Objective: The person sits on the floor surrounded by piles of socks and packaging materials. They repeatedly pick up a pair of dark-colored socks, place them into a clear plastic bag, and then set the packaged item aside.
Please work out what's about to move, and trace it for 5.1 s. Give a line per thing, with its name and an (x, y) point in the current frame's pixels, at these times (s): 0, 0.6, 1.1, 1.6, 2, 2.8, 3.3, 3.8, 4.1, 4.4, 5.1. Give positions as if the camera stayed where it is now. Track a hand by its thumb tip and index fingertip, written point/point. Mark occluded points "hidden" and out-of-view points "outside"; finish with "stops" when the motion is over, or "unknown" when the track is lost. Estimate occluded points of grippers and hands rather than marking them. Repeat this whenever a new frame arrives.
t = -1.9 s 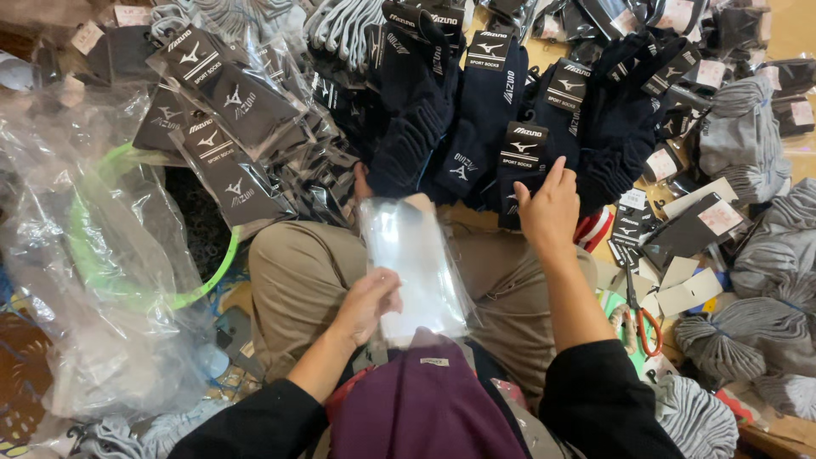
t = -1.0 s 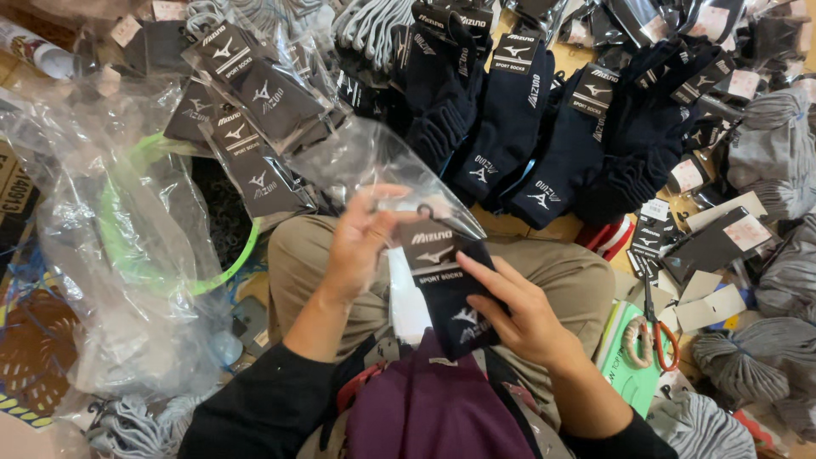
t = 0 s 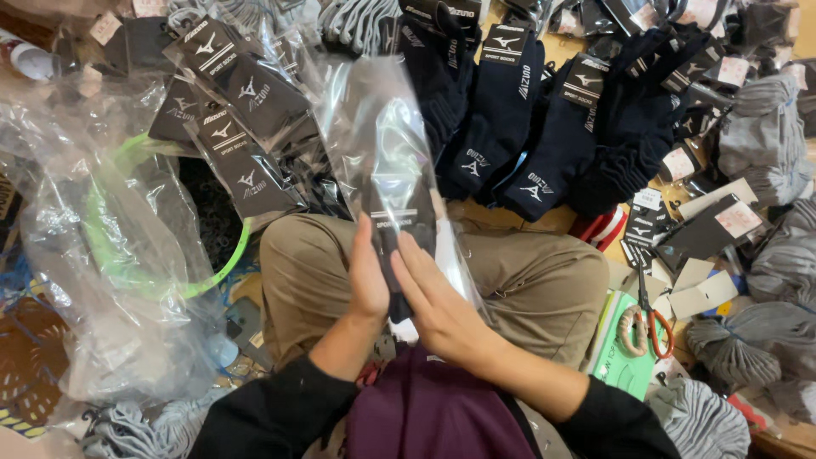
navy Mizuno sock pair: (400, 242) (421, 209) (398, 275) (419, 306) (457, 301) (509, 292) (476, 325) (471, 316) (482, 317) (482, 319) (267, 180)
clear plastic bag: (380, 166) (421, 197) (400, 287) (419, 319) (455, 314) (515, 297) (481, 306) (471, 302) (482, 304) (484, 305) (269, 178)
left hand: (368, 210)/(412, 217) (411, 246)/(428, 239) (383, 223)/(386, 228) (428, 260)/(417, 216) (476, 322)/(453, 246) (443, 268)/(441, 249) (453, 267)/(482, 267) (448, 265)/(474, 263) (462, 273)/(490, 270) (481, 283)/(493, 271) (359, 224)/(348, 200)
right hand: (425, 306)/(394, 263) (450, 316)/(409, 261) (416, 393)/(411, 387) (440, 270)/(440, 243) (490, 242)/(492, 242) (537, 318)/(539, 301) (550, 255)/(542, 257) (593, 279)/(596, 267) (584, 284)/(578, 286) (601, 265)/(600, 271) (634, 182)/(649, 163)

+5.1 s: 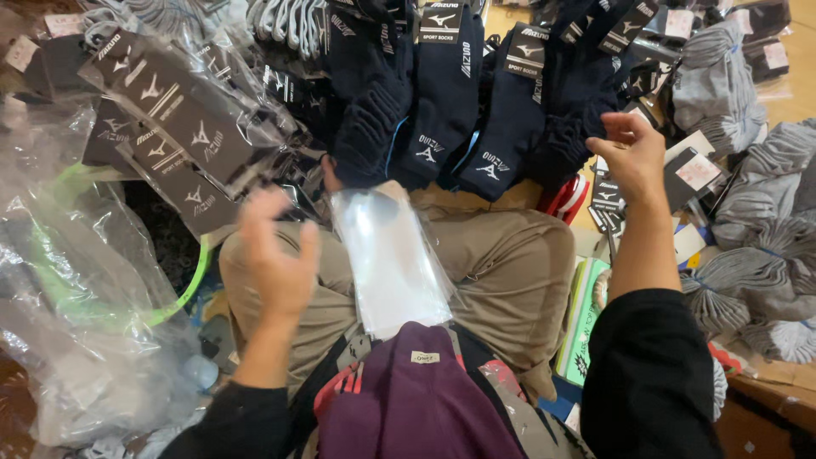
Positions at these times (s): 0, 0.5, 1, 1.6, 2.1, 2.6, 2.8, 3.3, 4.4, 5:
navy Mizuno sock pair: hidden (647, 73) (583, 190) (531, 265) (502, 266) (426, 282) (422, 260) (397, 223) (413, 279) (442, 245)
clear plastic bag: hidden hidden (386, 256) (414, 259) (368, 209) (406, 173) (396, 159) (370, 173) (411, 298) (434, 276)
left hand: (307, 228)/(291, 205) (358, 261)/(352, 262) (371, 277)/(360, 284) (407, 262)/(412, 259) (347, 199)/(355, 210) (379, 232)/(434, 205) (394, 225)/(462, 218) (359, 201)/(414, 194) (434, 268)/(427, 232) (426, 259)/(434, 265)
right hand: (590, 148)/(602, 127) (669, 94)/(688, 79) (615, 174)/(605, 171) (538, 282)/(553, 280) (519, 291)/(523, 255) (440, 299)/(424, 272) (435, 269)/(453, 256) (425, 286)/(388, 259) (444, 232)/(441, 206) (457, 302)/(438, 289)

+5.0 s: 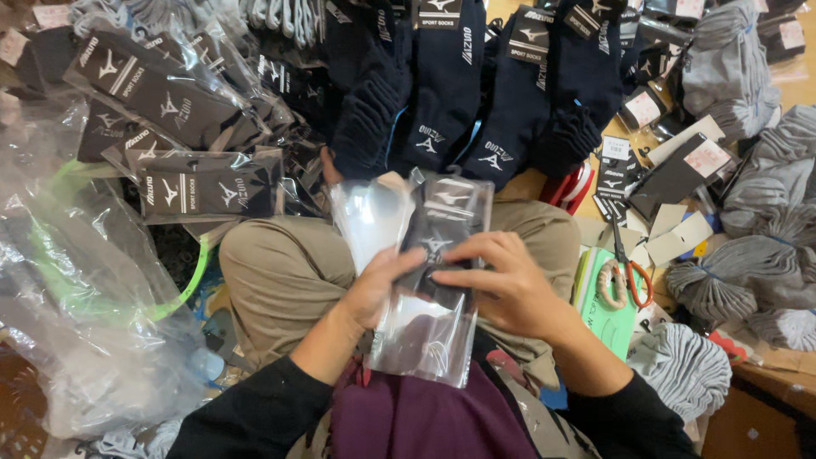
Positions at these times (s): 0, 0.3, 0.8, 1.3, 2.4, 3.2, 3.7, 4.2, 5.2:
navy Mizuno sock pair: (444, 242) (463, 308) (458, 320) (455, 315) (460, 314) (128, 156) stops
clear plastic bag: (436, 274) (461, 276) (455, 303) (450, 302) (456, 298) (137, 157) stops
navy Mizuno sock pair: hidden hidden hidden hidden hidden (586, 68) (591, 59) (550, 140) (406, 243)
clear plastic bag: hidden hidden hidden hidden hidden hidden (390, 253) (392, 255) (364, 150)
left hand: (428, 253)/(437, 259) (443, 285)/(455, 258) (418, 262)/(444, 260) (419, 272)/(440, 260) (448, 281)/(456, 255) (276, 233)/(223, 195) (362, 258)/(351, 256) (372, 271)/(366, 279) (353, 153)/(367, 157)
right hand: (460, 298)/(441, 285) (486, 263)/(469, 252) (575, 220)/(568, 210) (566, 249)/(568, 239) (564, 247)/(567, 251) (573, 140)/(588, 120) (609, 143)/(624, 122) (570, 149)/(577, 144) (446, 257)/(418, 215)

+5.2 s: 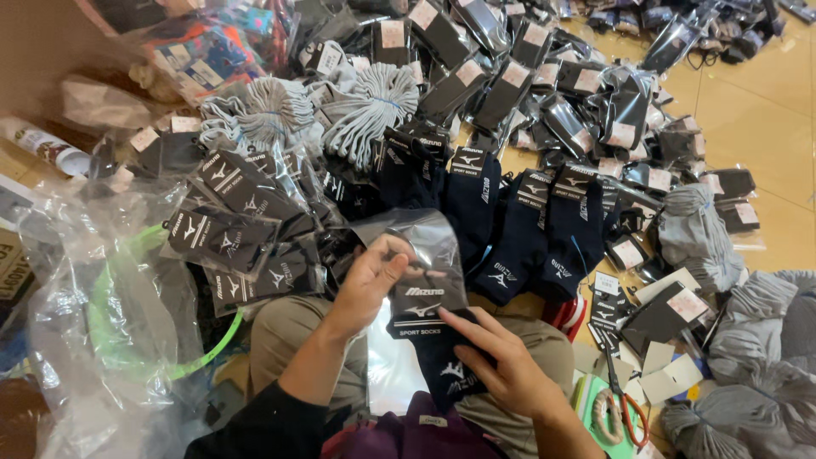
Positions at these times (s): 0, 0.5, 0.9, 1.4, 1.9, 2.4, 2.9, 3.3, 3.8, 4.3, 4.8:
navy Mizuno sock pair: (433, 338) (422, 328) (411, 285) (437, 257) (409, 260) (471, 340) (410, 347) (412, 340) (416, 342) (466, 286) (473, 391)
clear plastic bag: (411, 261) (422, 255) (395, 246) (420, 211) (395, 243) (467, 340) (408, 363) (409, 356) (416, 354) (461, 294) (470, 365)
left hand: (406, 264)/(413, 267) (402, 286)/(423, 249) (369, 272)/(434, 274) (425, 308)/(433, 278) (402, 307)/(410, 285) (409, 302)/(447, 324) (417, 306)/(414, 285) (424, 307)/(424, 278) (451, 317)/(444, 297) (437, 345)/(437, 343) (455, 333)/(469, 327)
right hand: (462, 355)/(443, 317) (446, 350)/(447, 302) (412, 355)/(413, 324) (445, 317)/(436, 283) (425, 342)/(401, 315) (489, 408)/(492, 418) (430, 318)/(425, 271) (444, 306)/(443, 267) (449, 304)/(449, 306) (512, 300)/(530, 253) (502, 336)/(495, 320)

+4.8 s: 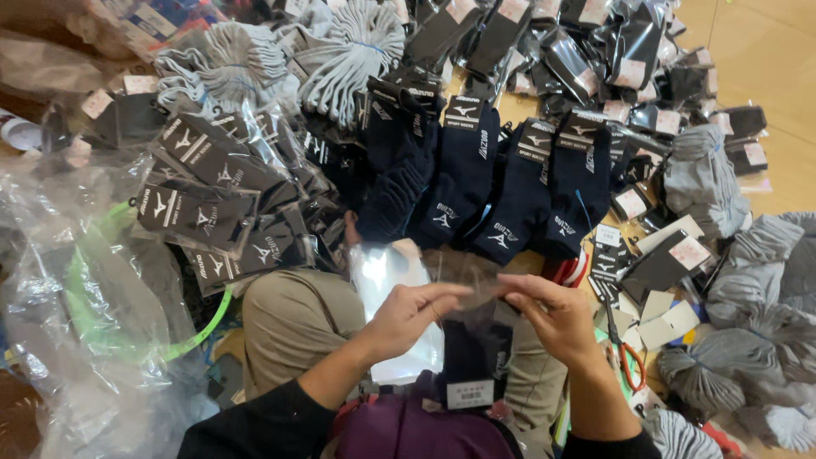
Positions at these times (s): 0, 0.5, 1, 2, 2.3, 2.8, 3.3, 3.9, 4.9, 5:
navy Mizuno sock pair: (476, 357) (454, 371) (450, 370) (454, 370) (454, 364) (321, 228) stops
clear plastic bag: (472, 331) (455, 353) (453, 355) (456, 355) (454, 353) (317, 226) stops
navy Mizuno sock pair: (580, 179) (580, 179) (580, 179) (580, 179) (580, 179) (580, 179) (575, 185) (570, 199) (534, 222) (533, 221)
left hand: (455, 303)/(470, 295) (424, 306)/(448, 307) (425, 305)/(445, 305) (450, 317)/(454, 313) (458, 322)/(468, 297) (363, 281)/(352, 283) (364, 297)/(359, 304) (381, 320)/(374, 327) (392, 292)/(390, 296) (394, 286)/(394, 289)
right hand: (504, 303)/(497, 287) (560, 314)/(569, 305) (573, 319)/(581, 314) (587, 299)/(580, 307) (461, 331)/(482, 322) (558, 235)/(577, 237) (571, 245)/(583, 229) (560, 258)/(557, 249) (547, 238)/(558, 231) (542, 238)/(562, 224)

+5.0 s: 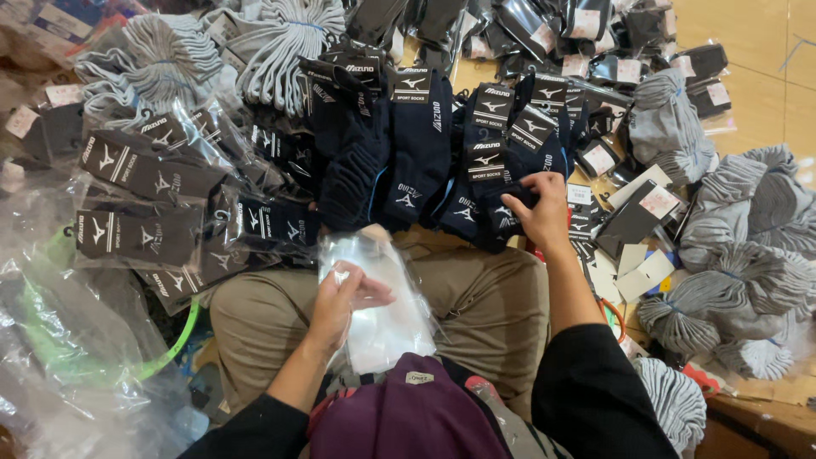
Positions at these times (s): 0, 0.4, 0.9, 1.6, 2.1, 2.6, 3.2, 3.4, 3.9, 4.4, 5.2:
navy Mizuno sock pair: (497, 191) (479, 216) (420, 295) (391, 252) (399, 237) (409, 247) (402, 315) (404, 317) (426, 237) (446, 336) (435, 353)
clear plastic bag: (372, 293) (343, 223) (348, 208) (365, 189) (398, 243) (411, 252) (403, 330) (405, 332) (425, 250) (446, 315) (430, 340)
left hand: (359, 277)/(361, 281) (307, 223)/(318, 231) (309, 209)/(320, 219) (353, 226)/(420, 223) (407, 265)/(438, 255) (370, 236)/(398, 238) (427, 286)/(422, 248) (430, 289)/(422, 262) (418, 301)/(414, 296) (424, 313)/(422, 265) (396, 301)/(416, 305)
right hand: (507, 208)/(526, 191) (484, 248)/(513, 238) (440, 311)/(422, 284) (404, 313)/(395, 276) (418, 317)/(391, 280) (421, 333)/(411, 340) (430, 285)/(435, 257) (436, 281)/(439, 270) (587, 242)/(661, 199) (472, 308)/(465, 285) (551, 266)/(553, 266)

